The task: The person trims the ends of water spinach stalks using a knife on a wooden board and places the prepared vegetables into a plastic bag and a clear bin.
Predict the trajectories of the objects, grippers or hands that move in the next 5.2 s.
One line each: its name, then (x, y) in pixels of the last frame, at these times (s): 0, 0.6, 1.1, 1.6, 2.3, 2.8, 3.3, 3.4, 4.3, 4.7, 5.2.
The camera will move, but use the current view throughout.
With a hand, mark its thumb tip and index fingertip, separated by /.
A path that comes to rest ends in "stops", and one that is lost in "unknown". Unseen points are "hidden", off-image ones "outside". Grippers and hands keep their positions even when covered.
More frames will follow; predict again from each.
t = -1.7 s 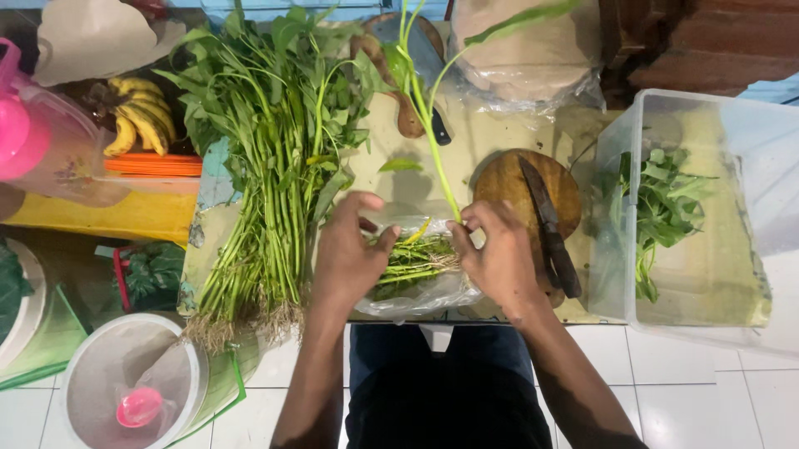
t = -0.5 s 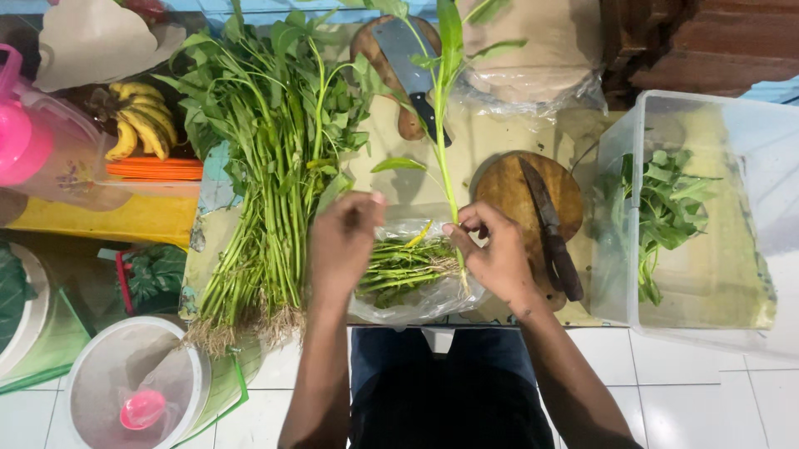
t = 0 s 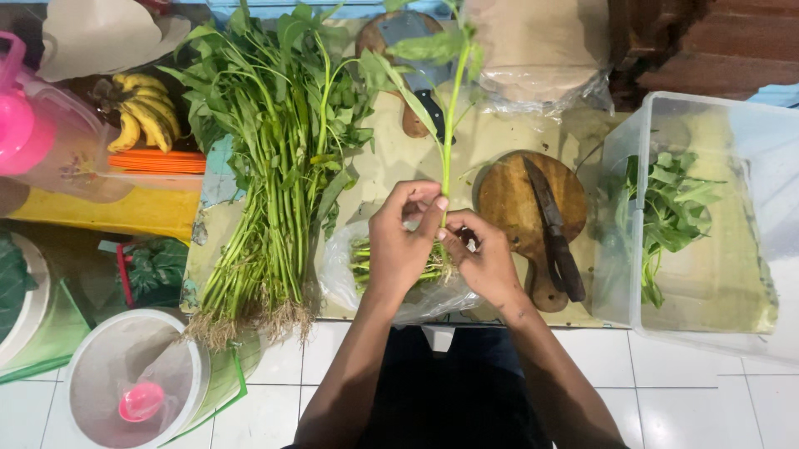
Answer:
water spinach stalk: (448, 135) (426, 125) (437, 126) (387, 139) (369, 159) (366, 156) (370, 152) (373, 150) (382, 155) (390, 165) (467, 117)
left hand: (442, 202)/(434, 189) (420, 181)/(415, 177) (421, 185)/(418, 178) (320, 157)/(290, 143) (334, 118)/(331, 103) (327, 126)/(319, 117) (325, 131)/(322, 113) (334, 132)/(330, 113) (351, 144)/(351, 126) (359, 157)/(363, 149) (366, 219)/(374, 208)
right hand: (439, 235)/(441, 228) (437, 231)/(444, 219) (445, 226)/(450, 215) (449, 224)/(456, 213) (458, 226)/(460, 216) (463, 222)/(465, 214) (466, 224)/(467, 214) (467, 224)/(468, 213) (477, 232)/(480, 222) (494, 225)/(502, 216) (514, 213)/(526, 208)

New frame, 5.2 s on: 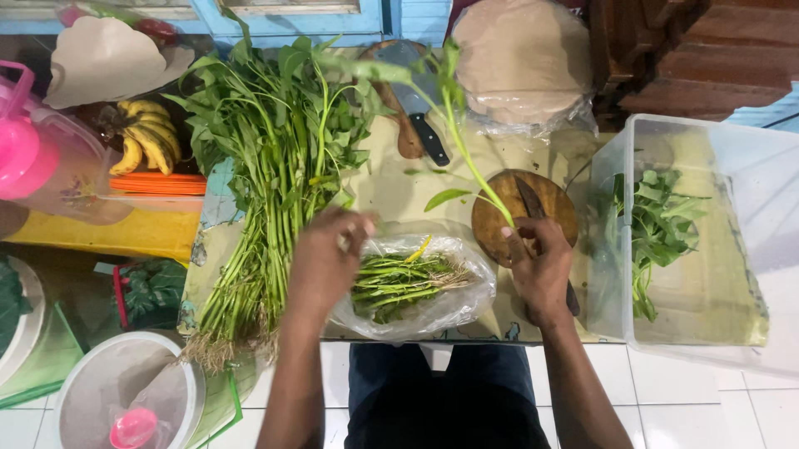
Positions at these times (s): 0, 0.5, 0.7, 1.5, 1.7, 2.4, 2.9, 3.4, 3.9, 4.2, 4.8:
water spinach stalk: (458, 140) (473, 137) (477, 139) (449, 194) (450, 206) (433, 204) (454, 222) (454, 223) (454, 225) (446, 226) (413, 215)
dark-handled kitchen knife: (536, 215) (536, 215) (536, 215) (536, 215) (536, 215) (558, 259) (521, 245) (512, 237) (505, 230) (503, 212) (562, 243)
cut stem end with roots: hidden hidden hidden hidden hidden hidden hidden hidden hidden (549, 213) (504, 186)
left hand: (363, 237)/(371, 226) (397, 276)/(393, 273) (404, 268)/(394, 267) (477, 217)/(501, 204) (466, 217)/(480, 213) (433, 211)/(432, 207) (479, 231)/(478, 225) (486, 229)/(489, 225) (495, 232)/(494, 227) (485, 242)/(491, 223) (483, 213)/(478, 205)
right hand: (505, 231)/(517, 225) (504, 237)/(506, 232) (503, 240)/(504, 233) (530, 248)/(526, 242) (547, 242)/(549, 230) (557, 266)/(572, 245) (530, 282)/(538, 250) (514, 277)/(524, 236) (513, 272)/(516, 238) (515, 249)/(514, 209) (558, 270)/(566, 257)

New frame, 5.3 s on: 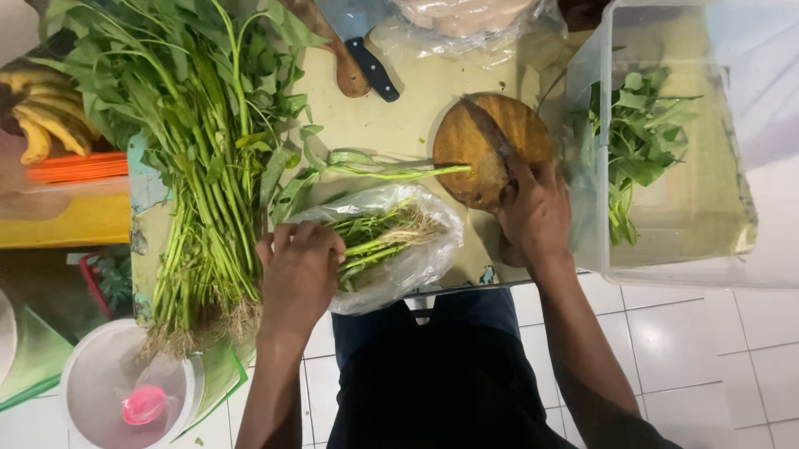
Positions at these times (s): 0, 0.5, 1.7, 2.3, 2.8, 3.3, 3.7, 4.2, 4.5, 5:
water spinach stalk: (368, 170) (354, 172) (544, 132) (704, 110) (644, 147) stops
dark-handled kitchen knife: (506, 150) (520, 182) stops
left hand: (332, 255)/(339, 250) (333, 271)/(321, 256) (511, 62)/(514, 93) (450, 72)/(454, 77) (527, 206)/(534, 202) (513, 233)/(517, 226) (426, 248)/(418, 260) (189, 198)/(170, 198) (180, 193)/(177, 196) (186, 205)/(193, 201)
right hand: (509, 189)/(510, 156) (440, 185)/(441, 172) (620, 262)/(614, 256) (753, 236)/(729, 229) (634, 241)/(637, 249) (627, 226)/(626, 230) (566, 222)/(574, 211) (391, 260)/(389, 243) (389, 257)/(393, 246) (363, 247)/(363, 237)

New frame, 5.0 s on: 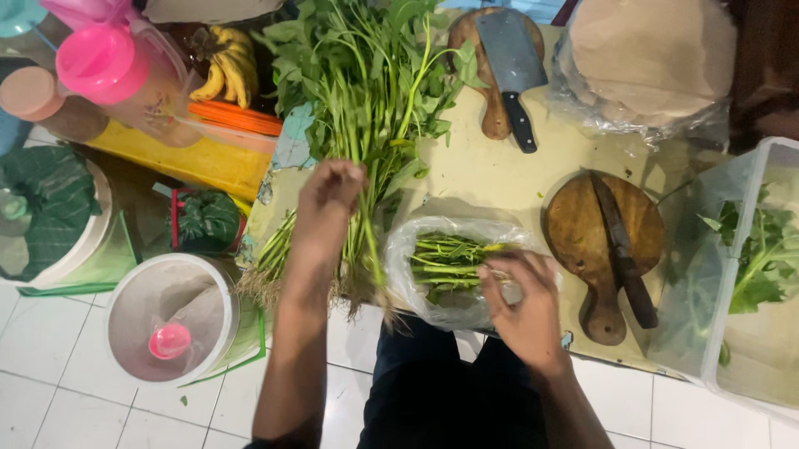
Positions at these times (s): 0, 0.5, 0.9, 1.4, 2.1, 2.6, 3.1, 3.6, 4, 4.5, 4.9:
water spinach stalk: (358, 187) (411, 174) (497, 124) (599, 91) (610, 108) (583, 128) (584, 130) (556, 140) (563, 136) (514, 109) (501, 124)
left hand: (355, 185)/(360, 184) (434, 245)/(430, 237) (428, 134)/(427, 131) (587, 60)/(580, 60) (577, 200)/(577, 177) (603, 216)/(601, 205) (533, 249)/(528, 240) (580, 202)/(569, 185) (581, 187)/(574, 185) (535, 127)/(526, 126) (528, 140)/(517, 141)
right hand: (488, 271)/(491, 261) (410, 204)/(407, 213) (546, 207)/(530, 205) (608, 219)/(605, 200) (626, 197)/(623, 191) (604, 205)/(605, 199) (613, 205)/(617, 202) (594, 210)/(594, 207) (589, 216)/(592, 212) (546, 272)/(548, 262) (529, 278)/(531, 264)

